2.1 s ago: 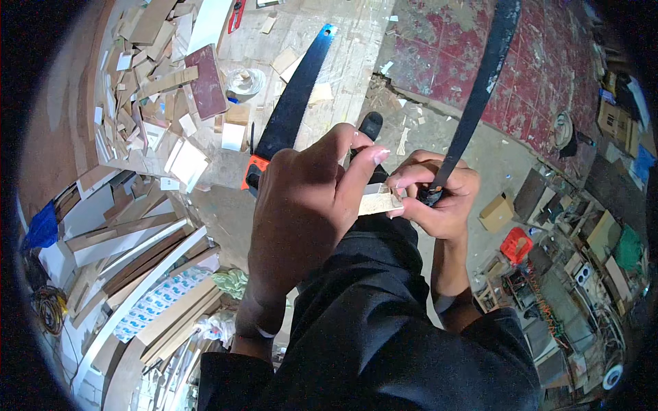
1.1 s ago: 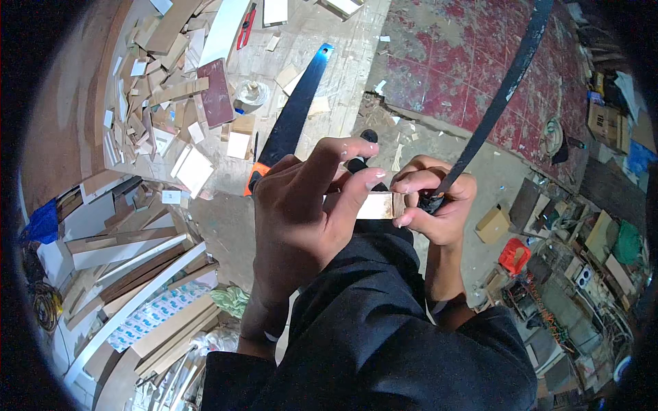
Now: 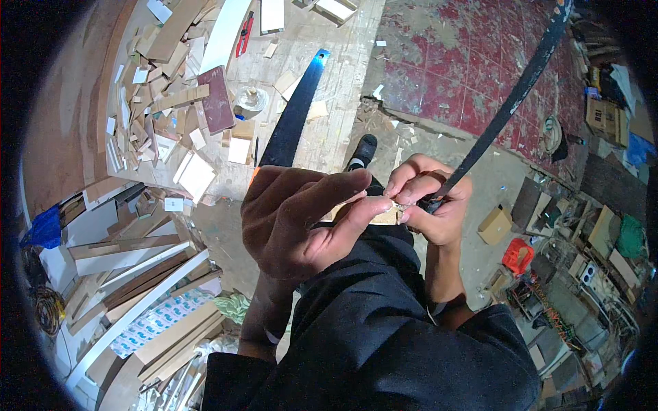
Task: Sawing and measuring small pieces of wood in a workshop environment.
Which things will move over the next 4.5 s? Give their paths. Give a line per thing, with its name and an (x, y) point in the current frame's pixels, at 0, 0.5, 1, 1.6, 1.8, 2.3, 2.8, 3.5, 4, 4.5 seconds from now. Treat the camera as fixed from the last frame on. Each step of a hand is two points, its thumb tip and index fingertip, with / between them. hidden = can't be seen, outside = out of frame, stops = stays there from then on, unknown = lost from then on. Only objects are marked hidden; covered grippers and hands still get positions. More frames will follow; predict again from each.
small wooden block: (378, 216) (364, 175) (351, 157) (347, 150) (348, 149) stops
narrow hacksaw blade with black grip: (509, 108) (424, 106) (375, 128) (375, 124) (368, 122) (354, 135) (356, 134) (356, 136) (355, 141) (355, 143)
left hand: (378, 197)/(353, 174) (361, 145)/(353, 128) (357, 138)/(353, 127) (349, 124)/(349, 113) (343, 124)/(343, 111) (340, 122)/(341, 111) (347, 122)/(346, 110) stops
right hand: (391, 218)/(395, 197) (378, 187)/(381, 165) (351, 162)/(355, 153) (359, 158)/(359, 154) (360, 163)/(359, 153) (349, 166)/(356, 150) (346, 168)/(357, 153) (350, 170)/(358, 155) (350, 164)/(354, 155) (351, 166)/(354, 169)

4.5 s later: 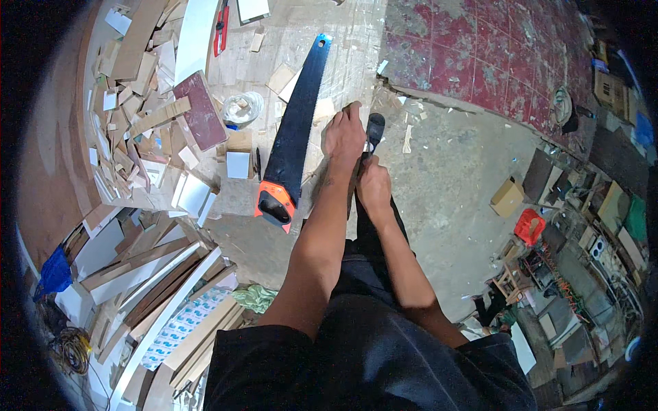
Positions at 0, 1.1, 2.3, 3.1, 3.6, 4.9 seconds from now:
right hand: (366, 165)/(370, 168) (364, 165)/(367, 168) (362, 165)/(364, 169) (366, 161)/(366, 164) (363, 153)/(364, 158) (369, 176)/(377, 162)

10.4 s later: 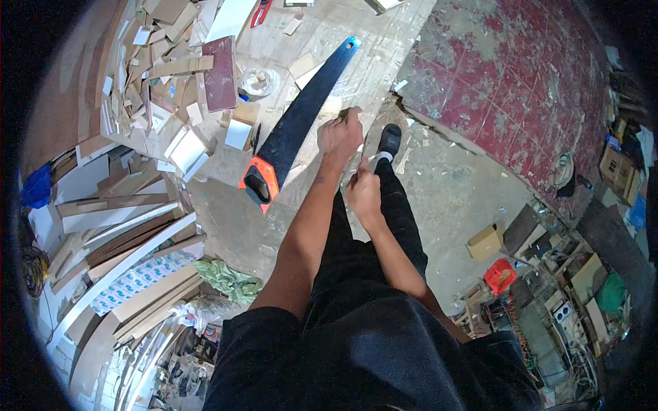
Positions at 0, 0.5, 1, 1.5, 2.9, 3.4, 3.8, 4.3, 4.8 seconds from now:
right hand: (356, 178)/(364, 159) (357, 175)/(361, 159) (363, 171)/(365, 166) (367, 169)/(366, 163) (368, 164)/(366, 155) (371, 169)/(368, 162) (363, 177)/(360, 166) (359, 178)/(364, 159) (359, 182)/(359, 170)

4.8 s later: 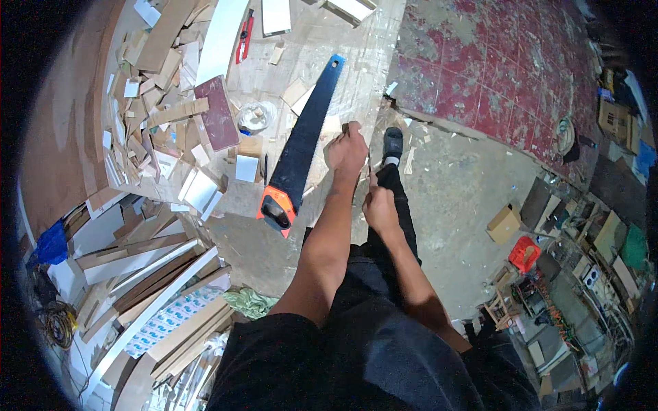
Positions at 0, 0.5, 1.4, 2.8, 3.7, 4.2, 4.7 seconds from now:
small wooden block: hidden hidden hidden hidden (366, 162) (369, 187) (296, 290)
narrow hacksaw blade with black grip: (369, 162) (372, 164) (376, 154) (371, 162) (416, 169) (402, 150) (355, 116)
left hand: (359, 132)/(357, 125) (360, 133)/(358, 126) (359, 136)/(357, 129) (359, 133)/(357, 127) (360, 137)/(358, 127) (345, 163)/(351, 158) (246, 247)/(249, 240)
right hand: (373, 192)/(371, 180) (374, 191)/(372, 182) (371, 183)/(371, 166) (373, 187)/(372, 179) (408, 216)/(416, 197) (400, 189)/(397, 180) (342, 157)/(351, 148)

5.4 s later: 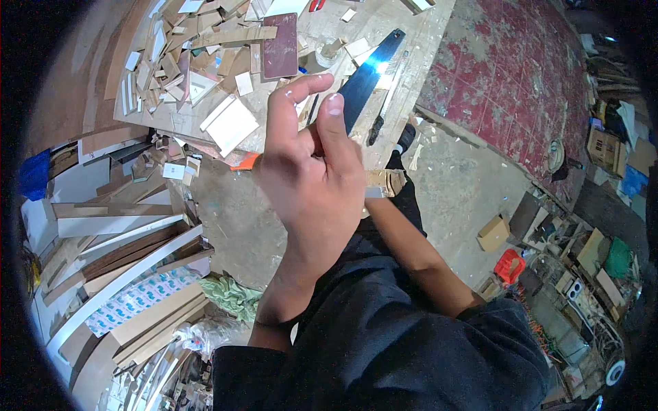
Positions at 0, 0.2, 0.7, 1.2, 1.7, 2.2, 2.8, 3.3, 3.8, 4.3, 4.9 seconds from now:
small wooden block: (380, 183) (376, 194) (365, 220) (364, 230) (410, 228) (387, 144) (405, 119) (405, 120) (408, 121) (408, 120) hidden
handsaw with orange handle: (357, 92) (357, 92) (351, 95) (368, 80) (431, 135) (435, 138) (440, 126) (437, 107) (434, 107) stops
left hand: (337, 99)/(332, 98) (337, 108)/(327, 104) (334, 139)/(321, 142) (341, 146)/(327, 145) (398, 141)/(393, 138) (394, 117)/(387, 118) (411, 94)/(408, 89) (405, 97)/(407, 84) (410, 96)/(412, 86) (411, 95)/(411, 85) (407, 94)/(406, 86)
right hand: (320, 144)/(331, 141) (312, 170)/(325, 164) (304, 182)/(316, 177) (329, 177)/(339, 166) (407, 217)/(414, 216) (429, 154)/(423, 163) (440, 152)/(434, 162) (438, 137)/(430, 152) (429, 142)/(425, 152) (427, 141)/(423, 151) (423, 133)/(420, 146)

